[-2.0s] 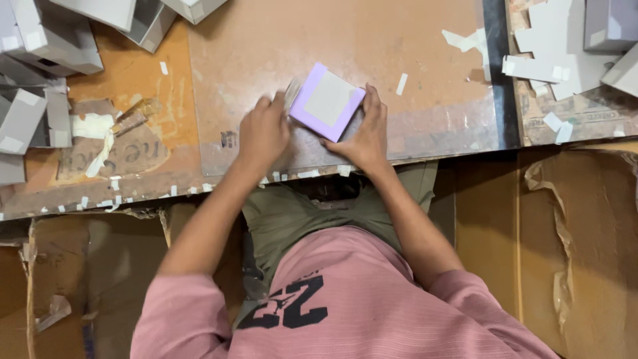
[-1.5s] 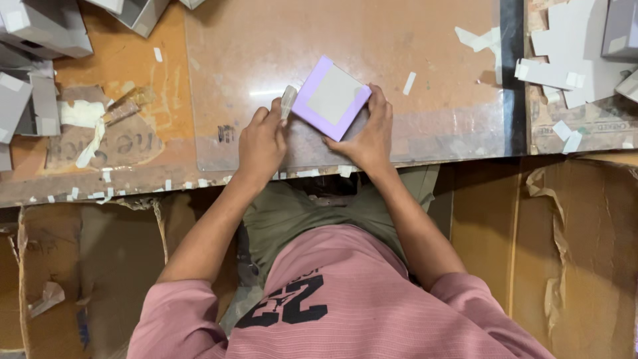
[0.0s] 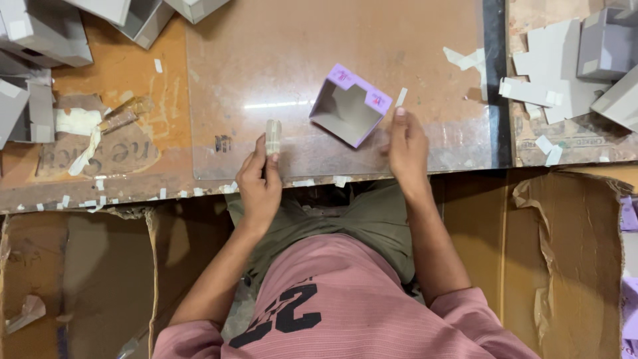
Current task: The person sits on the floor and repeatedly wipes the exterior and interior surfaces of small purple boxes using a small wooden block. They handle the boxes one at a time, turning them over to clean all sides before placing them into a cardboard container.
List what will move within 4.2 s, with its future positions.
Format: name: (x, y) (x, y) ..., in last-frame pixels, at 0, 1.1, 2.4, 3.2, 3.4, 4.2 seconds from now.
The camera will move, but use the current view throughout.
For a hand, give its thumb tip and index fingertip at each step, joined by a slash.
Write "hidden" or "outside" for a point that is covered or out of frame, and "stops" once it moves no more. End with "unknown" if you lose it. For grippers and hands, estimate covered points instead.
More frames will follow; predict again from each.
small wooden block with taped end: (272, 148) (301, 102) (323, 165) (323, 168) (299, 151) (331, 166)
small purple box: (350, 106) (325, 131) (334, 145) (323, 155) (323, 162) (343, 152)
left hand: (274, 153)/(266, 131) (296, 131)/(302, 94) (307, 175)/(326, 152) (309, 177)/(327, 156) (299, 152)/(300, 138) (320, 173)/(338, 153)
right hand: (398, 114)/(390, 117) (339, 155)/(328, 145) (332, 183)/(329, 163) (319, 188)/(316, 172) (302, 205)/(306, 175) (338, 182)/(334, 171)

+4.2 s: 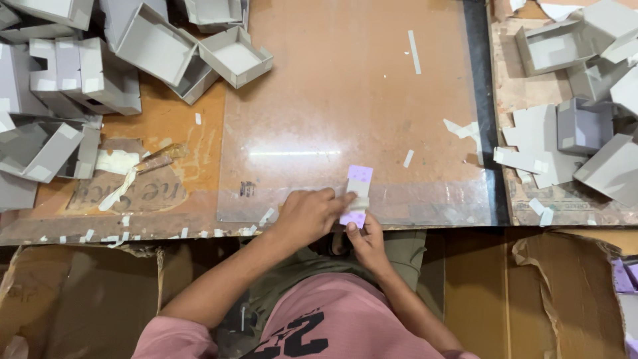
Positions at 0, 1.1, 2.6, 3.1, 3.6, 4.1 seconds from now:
small wooden block with taped end: (349, 204) (281, 188) (321, 189) (323, 188) (313, 188) (318, 191)
small purple box: (356, 196) (368, 189) (344, 191) (346, 189) (508, 216) outside
left hand: (339, 209)/(356, 194) (284, 188)/(287, 173) (320, 195)/(319, 167) (323, 193)/(320, 166) (312, 185)/(307, 169) (315, 186)/(310, 174)
right hand: (351, 222)/(346, 214) (374, 227)/(373, 219) (364, 225)/(358, 215) (363, 220)/(361, 216) (506, 261)/(499, 266) outside

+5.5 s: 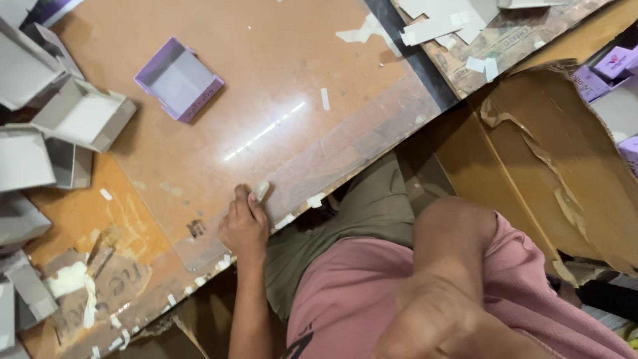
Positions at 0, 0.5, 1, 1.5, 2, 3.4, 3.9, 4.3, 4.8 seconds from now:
small wooden block with taped end: (258, 195) (252, 201) (219, 192) (252, 155) (243, 158) (211, 139) (263, 136) (259, 152) (271, 147)
small purple box: (179, 81) (174, 89) (235, 106) (271, 135) (272, 126) (277, 118) (285, 119) (279, 129) (280, 136)
left hand: (250, 198)/(242, 189) (248, 200)/(231, 194) (221, 197)/(211, 191) (258, 173)/(256, 147) (239, 177)/(235, 156) (223, 148)/(214, 130) (264, 151)/(266, 133) (253, 158)/(251, 135) (265, 156)/(272, 130)
right hand: (333, 329)/(327, 329) (198, 142)/(163, 100) (222, 150)/(228, 147) (283, 157)/(272, 159) (287, 166)/(274, 151) (286, 156)/(281, 150) (294, 154)/(285, 150) (294, 172)/(282, 153) (290, 159)/(285, 154)

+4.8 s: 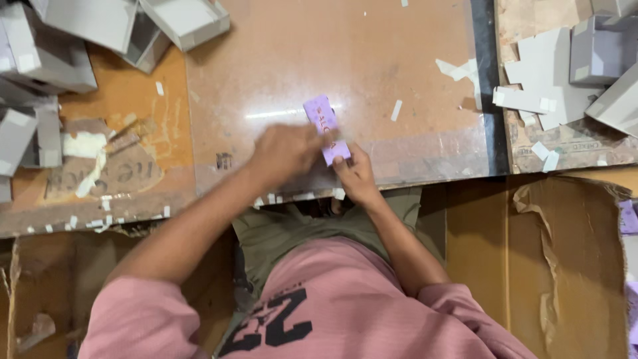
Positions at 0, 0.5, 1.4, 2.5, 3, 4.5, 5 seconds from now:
small wooden block with taped end: (327, 138) (330, 140) (283, 103) (282, 97) (304, 109) (309, 137) (293, 138)
small purple box: (327, 131) (330, 146) (335, 109) (310, 68) (315, 122) (323, 129) (314, 122)
left hand: (318, 142)/(337, 124) (320, 154)/(331, 133) (287, 107)/(289, 90) (299, 106)/(293, 84) (302, 109)/(301, 88) (298, 147)/(305, 134) (304, 159)/(297, 139)
right hand: (333, 157)/(329, 149) (341, 175)/(338, 152) (358, 106)/(347, 91) (312, 99)/(306, 90) (329, 129)/(317, 127) (328, 165)/(358, 112) (323, 161)/(354, 111)

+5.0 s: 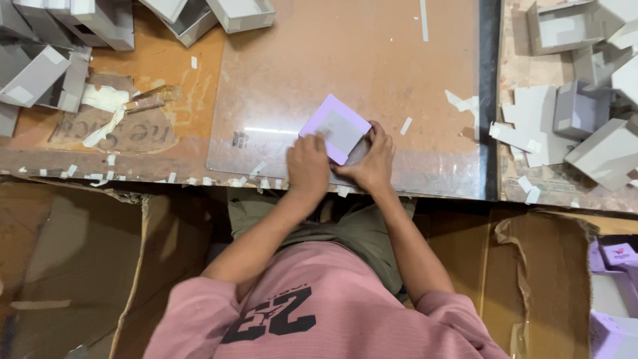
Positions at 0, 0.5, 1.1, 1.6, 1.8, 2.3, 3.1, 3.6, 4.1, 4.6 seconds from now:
small wooden block with taped end: (319, 137) (311, 158) (279, 171) (276, 174) (280, 180) (263, 164) (323, 131) (330, 129) (320, 116) (315, 113)
small purple box: (336, 130) (435, 174) outside hidden hidden hidden hidden hidden hidden hidden
small purple box: hidden hidden hidden hidden outside outside (322, 126) (341, 127) (320, 125) (321, 123)
left hand: (324, 157)/(322, 138) (309, 162)/(308, 155) (287, 153)/(289, 152) (284, 158)/(284, 154) (288, 161)/(288, 156) (257, 146)/(262, 152) (310, 138)/(327, 121) (311, 137)/(327, 122) (312, 131)/(328, 108) (304, 128)/(318, 106)
right hand: (336, 167)/(373, 126) (406, 203)/(471, 190) (603, 348)/outside outside outside (308, 148)/(319, 116) (330, 146)/(324, 140) (330, 156)/(328, 145) (329, 150)/(325, 145) (328, 149)/(324, 140)

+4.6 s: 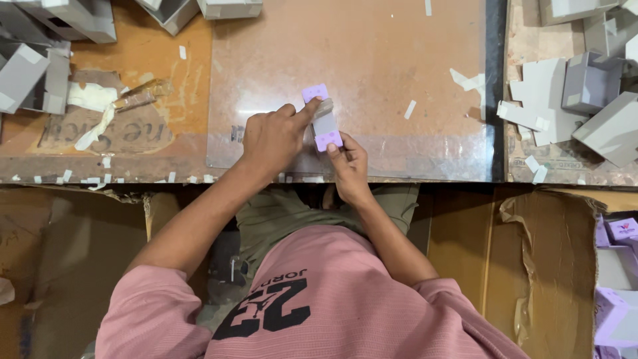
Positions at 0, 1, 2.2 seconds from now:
small wooden block with taped end: (316, 111) (301, 103) (332, 134)
small purple box: (322, 118) (316, 119) (339, 132)
left hand: (305, 127)/(318, 102) (294, 123)/(305, 106) (310, 140)/(333, 125)
right hand: (331, 147)/(326, 136) (324, 159)/(321, 142) (333, 156)/(333, 136)

